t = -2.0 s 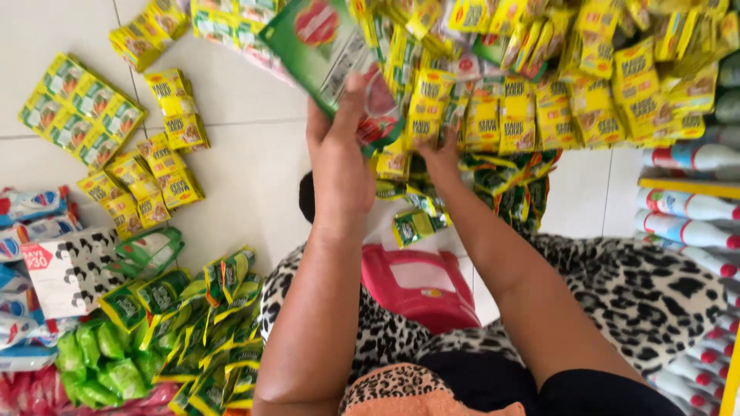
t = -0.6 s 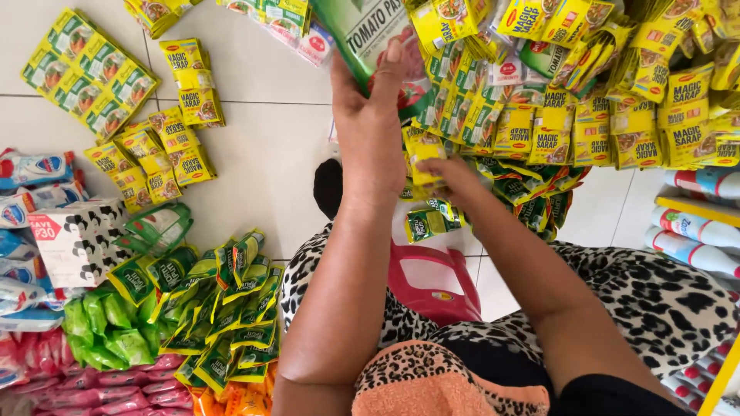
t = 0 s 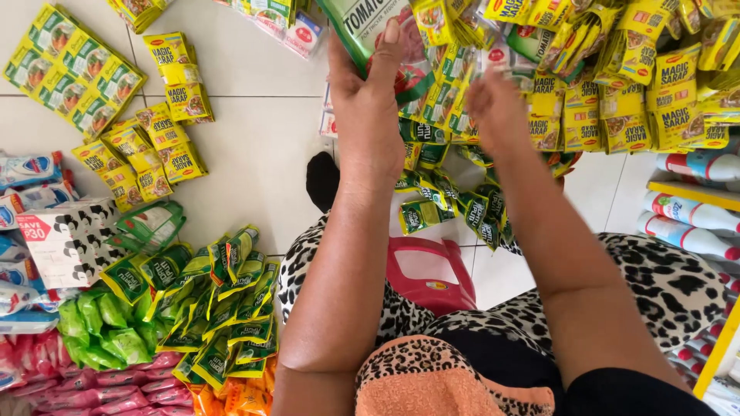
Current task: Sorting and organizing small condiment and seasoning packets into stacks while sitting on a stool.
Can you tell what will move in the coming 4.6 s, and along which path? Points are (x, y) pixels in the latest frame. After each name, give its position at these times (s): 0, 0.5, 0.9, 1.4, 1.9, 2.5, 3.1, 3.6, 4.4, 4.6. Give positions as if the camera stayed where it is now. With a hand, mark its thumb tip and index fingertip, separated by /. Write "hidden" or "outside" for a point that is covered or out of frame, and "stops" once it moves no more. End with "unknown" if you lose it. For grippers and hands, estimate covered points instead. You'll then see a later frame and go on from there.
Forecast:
green tomato paste pouch: (372, 23) (363, 26) (359, 26) (361, 17) (349, 8) (352, 8) (374, 22) (384, 19) (385, 10) (389, 4)
yellow Magic Sarap sachet stack: (387, 132) (333, 99) (278, 64) (264, 83) stops
green and yellow Knorr sachet sheet: (445, 90) (452, 90) (452, 107) (428, 41) (333, 42) stops
left hand: (388, 34)/(373, 11) (380, 39)/(366, 17) (372, 35)/(349, 8) (374, 28)/(361, 11) (370, 29)/(344, 0) (369, 32)/(349, 7) (384, 35)/(370, 13) (401, 38)/(386, 17) (401, 32)/(389, 10) (397, 28)/(384, 4)
right hand: (493, 71)/(483, 81) (438, 111)/(431, 114) (486, 106)/(477, 110) (485, 36)/(464, 51) (402, 49)/(379, 38) (359, 106)/(367, 87) (417, 179)/(425, 175) (395, 82)/(390, 51) (346, 92)/(364, 46) (410, 152)/(430, 115)

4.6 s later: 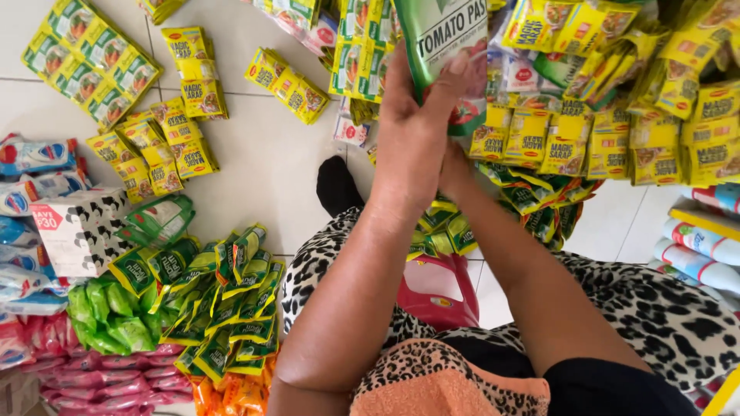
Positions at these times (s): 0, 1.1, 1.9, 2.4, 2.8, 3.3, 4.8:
green tomato paste pouch: (447, 40) (528, 70) (469, 89) (290, 167) (232, 193) (173, 219) (152, 194)
green Datu Puti pouch with orange strip: hidden (443, 189) (486, 142) (440, 135) (331, 158) (243, 194) (194, 204)
left hand: (454, 68)/(440, 38) (537, 101)/(526, 72) (448, 118)/(432, 100) (331, 240)/(322, 222) (221, 282)/(212, 264) (163, 255)/(160, 253) outside
right hand: (427, 170)/(451, 134) (438, 181)/(437, 174) (510, 181)/(533, 154) (420, 232)/(435, 182) (272, 264)/(267, 236) (191, 266)/(188, 254) (300, 266)/(292, 251)

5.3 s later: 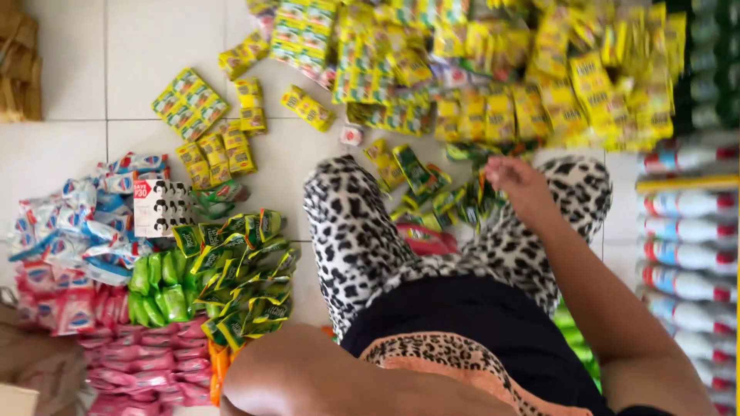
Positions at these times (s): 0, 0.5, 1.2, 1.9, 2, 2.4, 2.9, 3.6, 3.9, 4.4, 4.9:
green Datu Puti pouch with orange strip: hidden hidden hidden (499, 168) (503, 168) (553, 152) (571, 129) (501, 130) (492, 126) (466, 125) (452, 137)
right hand: (495, 180)/(492, 167) (524, 168)/(526, 163) (480, 182)/(480, 175) (512, 173)/(510, 164) (519, 169)/(521, 157) (587, 138)/(601, 116) (599, 127)/(604, 112) (476, 150)/(478, 152) (460, 164)/(466, 154) (472, 159)/(477, 155) (467, 144)/(471, 143)

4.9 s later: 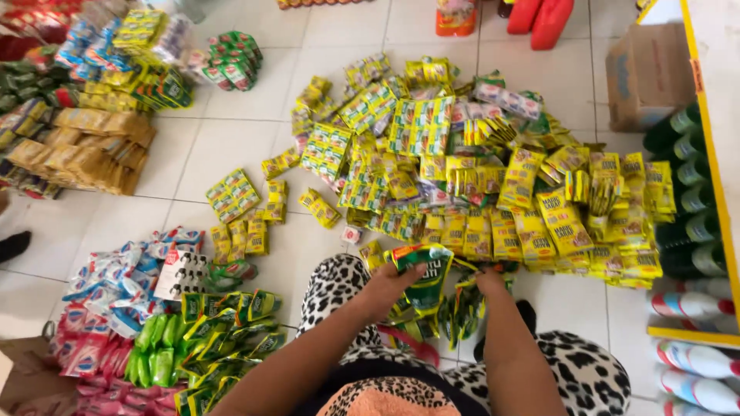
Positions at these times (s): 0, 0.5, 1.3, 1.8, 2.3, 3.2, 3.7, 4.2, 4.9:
green Datu Puti pouch with orange strip: (422, 275) (444, 286) (442, 353) (450, 406) (430, 384) outside (221, 407) (237, 369) (236, 374)
green Datu Puti pouch with orange strip: (474, 275) (511, 299) outside outside outside outside outside (225, 387) (219, 388)
left hand: (421, 266)/(426, 264) (439, 275)/(444, 278) (448, 318)/(477, 323) (471, 374)/(488, 342) (424, 373)/(429, 325) (166, 411)/(164, 397) (222, 392)/(229, 383) (229, 381)/(236, 369) (304, 415)/(309, 403)
right hand: (476, 270)/(482, 270) (517, 301)/(519, 293) (518, 381)/(517, 351) (491, 379)/(530, 313) (449, 412)/(467, 341) (230, 405)/(216, 361) (248, 394)/(243, 365) (268, 383)/(254, 360) (420, 393)/(415, 383)

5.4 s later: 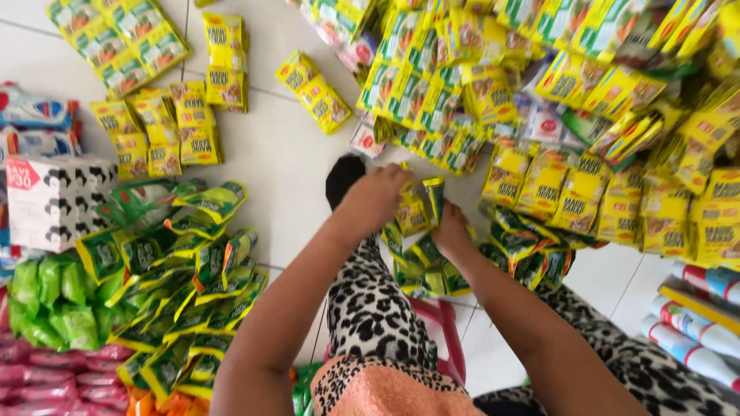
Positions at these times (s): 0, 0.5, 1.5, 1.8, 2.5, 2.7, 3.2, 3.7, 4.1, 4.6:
green and yellow Datu Puti pouch: (432, 201) (484, 179) (459, 141) (452, 139) (445, 140) (454, 146) (503, 194) (480, 185) (440, 144) (489, 169)
green and yellow Datu Puti pouch: hidden (443, 248) (471, 197) (519, 156) (483, 195) (483, 195) hidden hidden hidden hidden
green and yellow Datu Puti pouch: hidden hidden (428, 277) (428, 277) (490, 164) (497, 160) hidden hidden hidden hidden
green and yellow Datu Puti pouch: hidden hidden (496, 279) (496, 279) (496, 279) (496, 279) (501, 276) (492, 244) (518, 175) (539, 199)
left hand: (396, 199)/(408, 173) (464, 205)/(488, 151) (464, 162)/(465, 140) (460, 156)/(458, 133) (452, 160)/(449, 136) (457, 166)/(454, 142) (494, 213)/(496, 192) (474, 201)/(472, 177) (442, 164)/(441, 141) (481, 188)/(485, 164)
right hand: (434, 229)/(444, 200) (490, 184)/(483, 165) (468, 203)/(464, 193) (494, 211)/(514, 183) (504, 185)/(519, 158) (491, 266)/(477, 229) (510, 283)/(492, 272) (501, 251)/(490, 241) (517, 167)/(507, 154) (575, 222)/(602, 227)

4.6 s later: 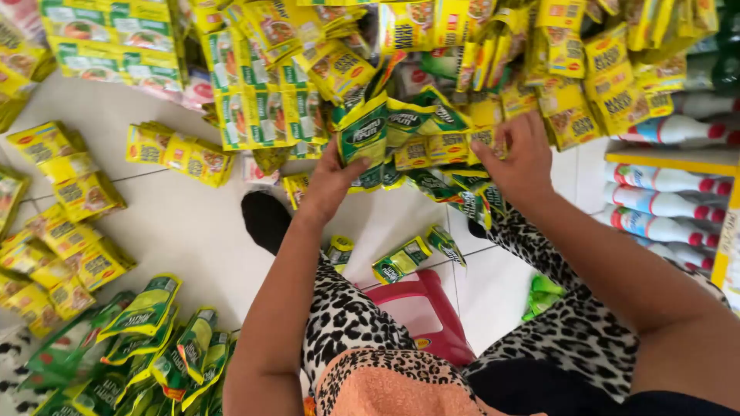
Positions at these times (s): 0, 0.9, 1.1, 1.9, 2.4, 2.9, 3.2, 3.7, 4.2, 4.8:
green and yellow Datu Puti pouch: (363, 139) (366, 145) (366, 139) (298, 113) (310, 105) (311, 113) (304, 116) (305, 115) (302, 120) (301, 105)
bunch of green Datu Puti pouches: (457, 191) (432, 185) (418, 195) (370, 51) (370, 69) stops
green and yellow Datu Puti pouch: (401, 260) (401, 260) (401, 260) (401, 260) (401, 260) (371, 283) (385, 244) stops
pair of green Datu Puti pouches: (338, 252) (338, 252) (338, 252) (338, 252) (338, 252) (338, 252) (338, 252) (374, 255) (346, 226) (391, 36)
left hand: (368, 161)/(362, 133) (373, 167)/(362, 138) (372, 169)/(362, 140) (310, 134)/(299, 109) (319, 126)/(302, 101) (320, 129)/(302, 107) (316, 132)/(303, 108) (318, 131)/(309, 114) (309, 133)/(303, 117) (312, 130)/(305, 109)
right hand: (474, 145)/(500, 138) (445, 196)/(444, 177) (441, 202)/(435, 196) (385, 18)/outside (381, 150)/(383, 133) (402, 274)/(380, 256) (380, 263)/(347, 266) (402, 260)/(373, 261) (377, 234)/(366, 225) (397, 119)/(418, 63)

